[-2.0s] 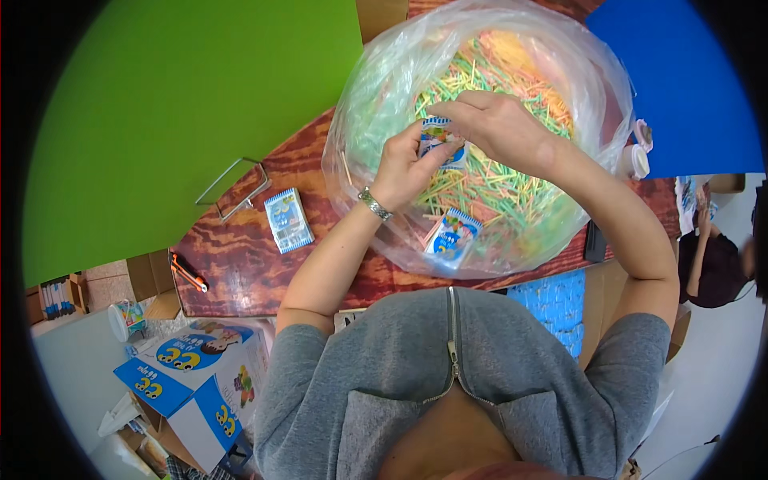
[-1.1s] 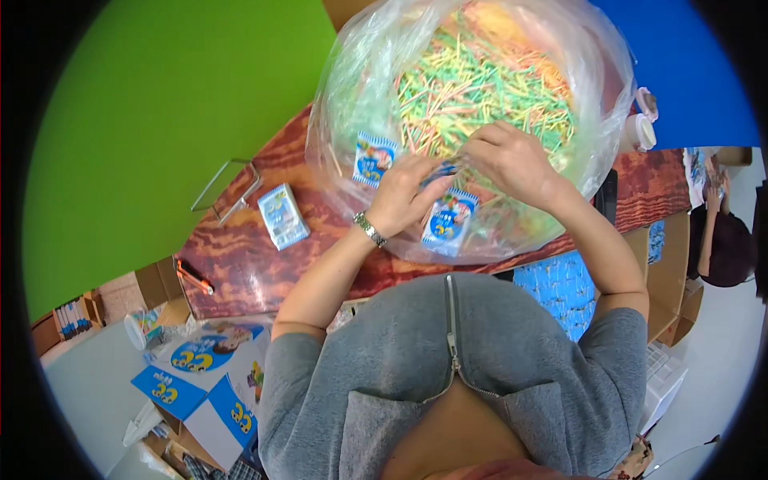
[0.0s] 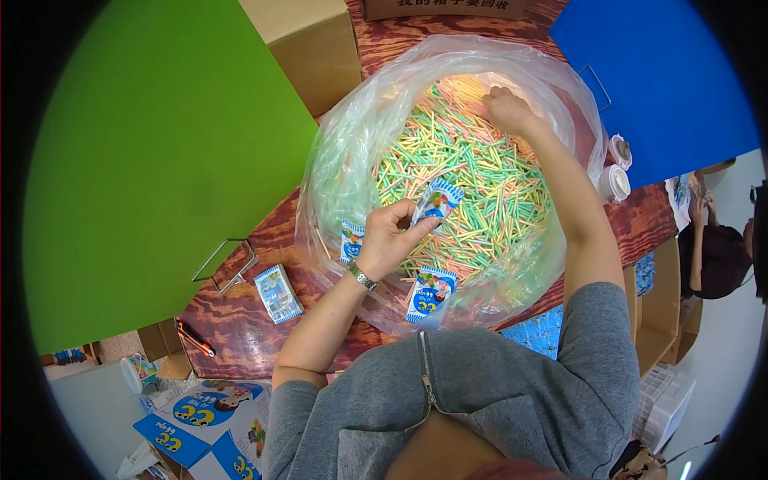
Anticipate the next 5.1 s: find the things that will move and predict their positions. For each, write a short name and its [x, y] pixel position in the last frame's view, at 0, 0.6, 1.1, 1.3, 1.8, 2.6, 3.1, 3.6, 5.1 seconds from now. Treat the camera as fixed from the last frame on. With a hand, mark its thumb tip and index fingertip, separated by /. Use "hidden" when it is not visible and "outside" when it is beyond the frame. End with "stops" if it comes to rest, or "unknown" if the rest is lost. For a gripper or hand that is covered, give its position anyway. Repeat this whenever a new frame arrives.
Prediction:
blue and white candy packet: [437, 204] [421, 193] [427, 198] [403, 197] [393, 208] [405, 207] [395, 214] [399, 217] [345, 253]
blue and white candy packet: [431, 295] [431, 295] [431, 295] [431, 295] [431, 295] [431, 295] [431, 295] [431, 295] [433, 243]
bunch of pastel candy sticks: hidden [490, 116] [459, 213] [468, 160] [457, 167] [432, 182] [424, 197] hidden hidden
left hand: [434, 222]/[419, 228] [427, 201]/[422, 204] [430, 198]/[439, 193] [410, 202]/[416, 197] [401, 214]/[404, 211] [413, 213]/[393, 215] [405, 213]/[391, 212] [409, 218]/[397, 211] [429, 245]/[431, 244]
right hand: [484, 114]/[487, 106] [489, 121]/[501, 131] [453, 219]/[462, 226] [467, 164]/[473, 172] [486, 109]/[491, 106] [437, 196]/[458, 189] [443, 204]/[467, 192] [441, 210]/[429, 178] [435, 230]/[438, 219]

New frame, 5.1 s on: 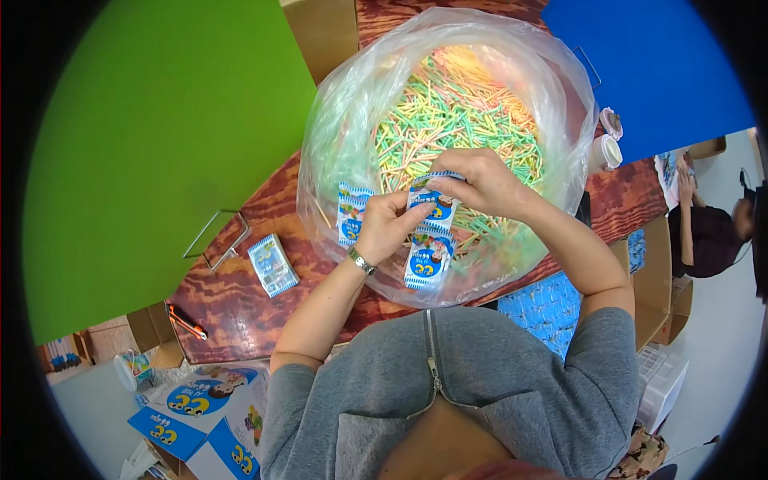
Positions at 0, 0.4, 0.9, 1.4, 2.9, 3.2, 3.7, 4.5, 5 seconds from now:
blue and white candy packet: [433, 202] [427, 182] [422, 176] [412, 162] [389, 184] [405, 222] [396, 250] [364, 228] [344, 213]
blue and white candy packet: [427, 259] [427, 259] [427, 259] [427, 259] [427, 259] [427, 259] [427, 259] [427, 259] [427, 219]
left hand: [428, 206]/[430, 205] [428, 198]/[410, 201] [419, 194]/[409, 195] [411, 180]/[401, 183] [397, 182]/[391, 173] [389, 200]/[391, 189] [374, 237]/[369, 221] [372, 235]/[361, 217] [424, 224]/[416, 220]
right hand: [436, 187]/[438, 177] [461, 69]/[465, 67] [465, 62]/[465, 56] [469, 70]/[470, 71] [402, 169]/[387, 141] [389, 182]/[369, 164] [416, 226]/[414, 216] [447, 233]/[445, 228] [443, 206]/[440, 191]

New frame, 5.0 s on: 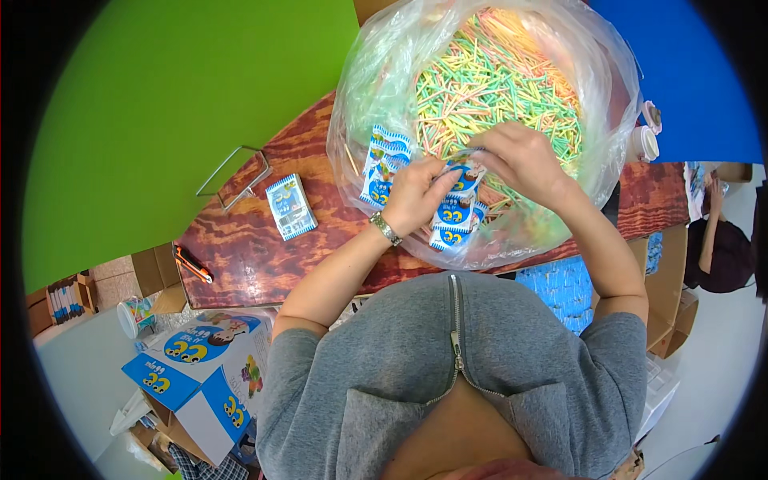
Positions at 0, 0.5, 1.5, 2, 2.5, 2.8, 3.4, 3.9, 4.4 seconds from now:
blue and white candy packet: [462, 175] [465, 122] [454, 119] [468, 63] [467, 101] [463, 111] [461, 128] [415, 168] [396, 178]
bunch of pastel candy sticks: hidden hidden hidden [512, 75] [525, 91] [504, 85] [484, 118] hidden hidden
left hand: [458, 181]/[449, 177] [465, 145]/[448, 146] [455, 132]/[443, 138] [476, 77]/[481, 72] [472, 117]/[468, 112] [458, 127]/[446, 124] [462, 138]/[448, 130] [411, 181]/[408, 174] [393, 188]/[379, 160]
right hand: [481, 164]/[480, 148] [483, 118]/[474, 105] [503, 42]/[510, 37] [513, 84]/[516, 101] [515, 106]/[512, 115] [515, 104]/[491, 71] [500, 133]/[458, 77] [444, 167]/[416, 140] [457, 182]/[452, 162]

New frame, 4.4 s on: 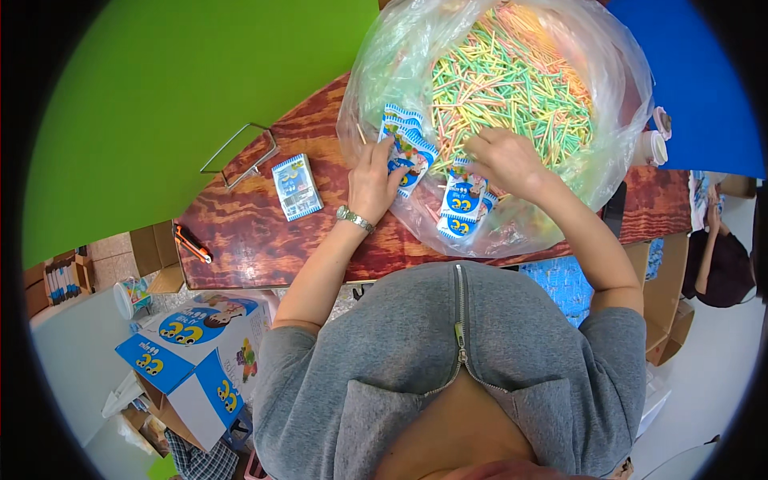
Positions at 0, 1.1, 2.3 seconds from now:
blue and white candy packet: [408, 161] [390, 150] [390, 150]
blue and white candy packet: [464, 192] [495, 142] [479, 115]
left hand: [404, 171]/[392, 142] [482, 148]/[478, 148] [464, 130]/[462, 126]
right hand: [470, 169]/[466, 149] [506, 126]/[506, 116] [516, 32]/[523, 27]

